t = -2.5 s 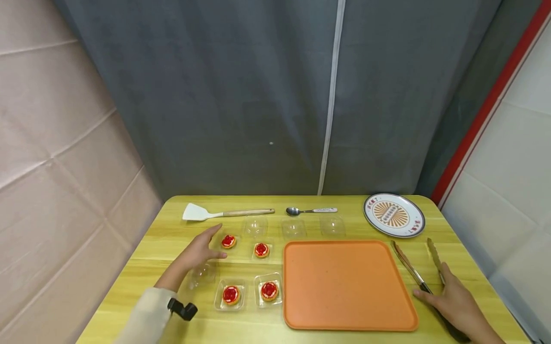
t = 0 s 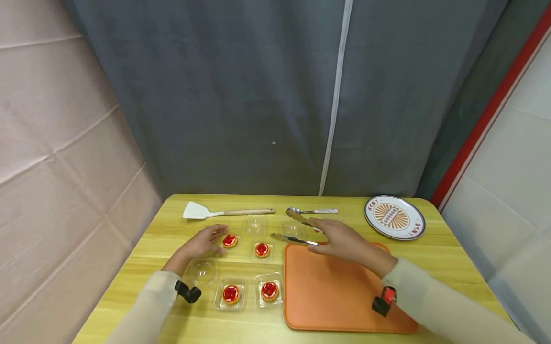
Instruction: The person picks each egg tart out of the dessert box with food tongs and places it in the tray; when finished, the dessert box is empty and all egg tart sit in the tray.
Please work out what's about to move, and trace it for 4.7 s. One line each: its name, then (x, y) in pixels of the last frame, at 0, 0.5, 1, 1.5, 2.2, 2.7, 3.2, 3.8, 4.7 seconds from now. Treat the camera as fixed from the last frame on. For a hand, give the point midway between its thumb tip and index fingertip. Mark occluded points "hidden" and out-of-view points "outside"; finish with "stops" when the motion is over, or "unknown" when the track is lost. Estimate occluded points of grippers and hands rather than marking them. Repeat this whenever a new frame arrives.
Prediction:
metal food tongs with black handle: (317, 236) (270, 230) (258, 235) (258, 235) (256, 235) (253, 236) (252, 236) (262, 234) (324, 248)
egg tart with red topping: (230, 241) (230, 241) (230, 241) (230, 241) (230, 241) (230, 239) (227, 238) (234, 234) (287, 242)
right hand: (308, 235) (255, 233) (245, 238) (246, 238) (244, 237) (243, 238) (243, 239) (251, 236) (307, 249)

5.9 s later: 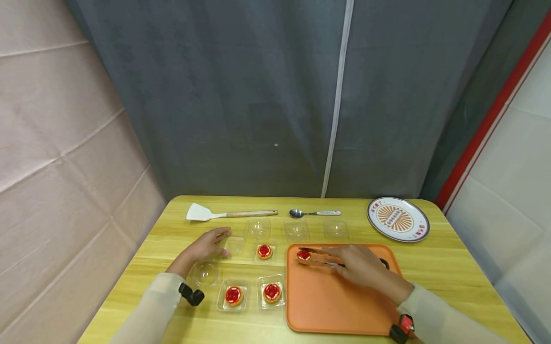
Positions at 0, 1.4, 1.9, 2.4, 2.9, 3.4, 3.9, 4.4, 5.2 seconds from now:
metal food tongs with black handle: (341, 258) (327, 255) (308, 248) (298, 247) (292, 247) (290, 246) (296, 245) (319, 244) (359, 256)
egg tart with red topping: (264, 251) (264, 251) (264, 251) (264, 251) (264, 251) (264, 247) (267, 245) (285, 242) (322, 250)
left hand: (229, 242) (231, 238) (256, 249) stops
right hand: (325, 262) (312, 256) (292, 250) (285, 250) (280, 251) (278, 249) (282, 248) (304, 247) (344, 257)

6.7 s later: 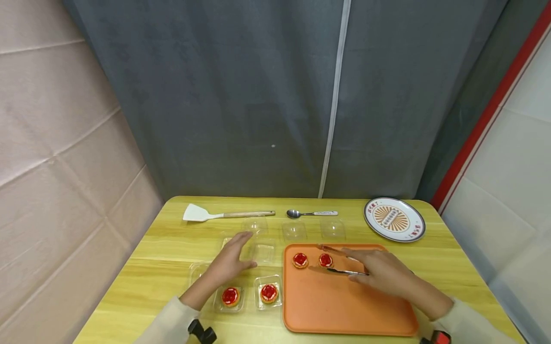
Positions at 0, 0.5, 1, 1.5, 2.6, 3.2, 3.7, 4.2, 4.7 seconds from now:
metal food tongs with black handle: (358, 265) (331, 271) (297, 277) (273, 284) (261, 286) (262, 286) (265, 284) (288, 282) (321, 283)
egg tart with red topping: (230, 297) (230, 297) (230, 297) (230, 297) (230, 297) (231, 291) (233, 290) (254, 281) (284, 279)
left hand: (253, 250) (235, 280) (232, 295) stops
right hand: (345, 266) (318, 272) (283, 282) (257, 290) (247, 295) (247, 294) (250, 292) (272, 286) (304, 286)

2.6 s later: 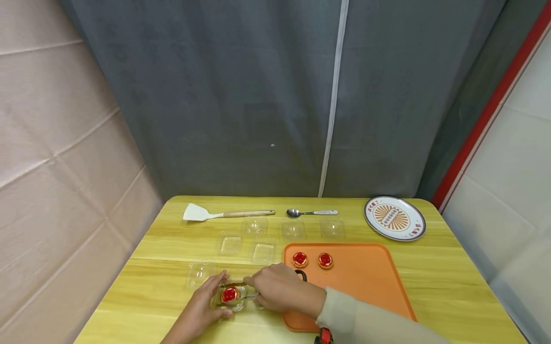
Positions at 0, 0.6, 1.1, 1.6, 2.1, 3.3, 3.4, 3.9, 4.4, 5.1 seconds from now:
metal food tongs with black handle: (261, 286) (261, 285) (264, 283) (287, 282) (320, 282) (341, 291) (341, 290) (344, 290) (349, 290) (344, 290)
egg tart with red topping: (230, 295) (231, 290) (232, 289) (253, 281) (283, 278) (301, 286) (298, 284) (295, 280) (307, 280) (305, 285)
left hand: (229, 295) (229, 295) (229, 295) (228, 296) (229, 296) (230, 296) (230, 296) (230, 295) (231, 293) (261, 292)
right hand: (246, 295) (246, 293) (249, 292) (271, 286) (303, 286) (324, 295) (324, 295) (328, 292) (335, 293) (325, 290)

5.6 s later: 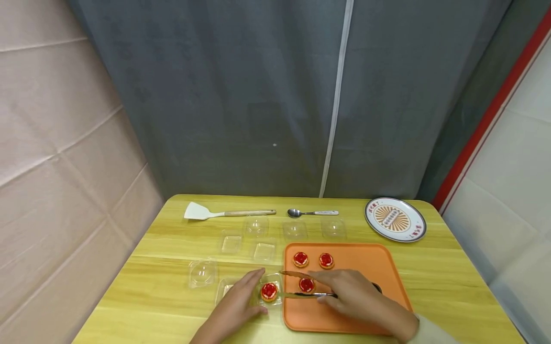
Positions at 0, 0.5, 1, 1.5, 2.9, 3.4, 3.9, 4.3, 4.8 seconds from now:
metal food tongs with black handle: (330, 288) (309, 286) (303, 284) (303, 284) (306, 281) (330, 279) (363, 283) (378, 291) (374, 294)
egg tart with red topping: (269, 291) (269, 291) (269, 291) (269, 289) (270, 283) (291, 275) (320, 273) (336, 279) (333, 280)
right hand: (311, 289) (295, 290) (290, 288) (288, 289) (291, 288) (311, 283) (344, 285) (360, 291) (357, 293)

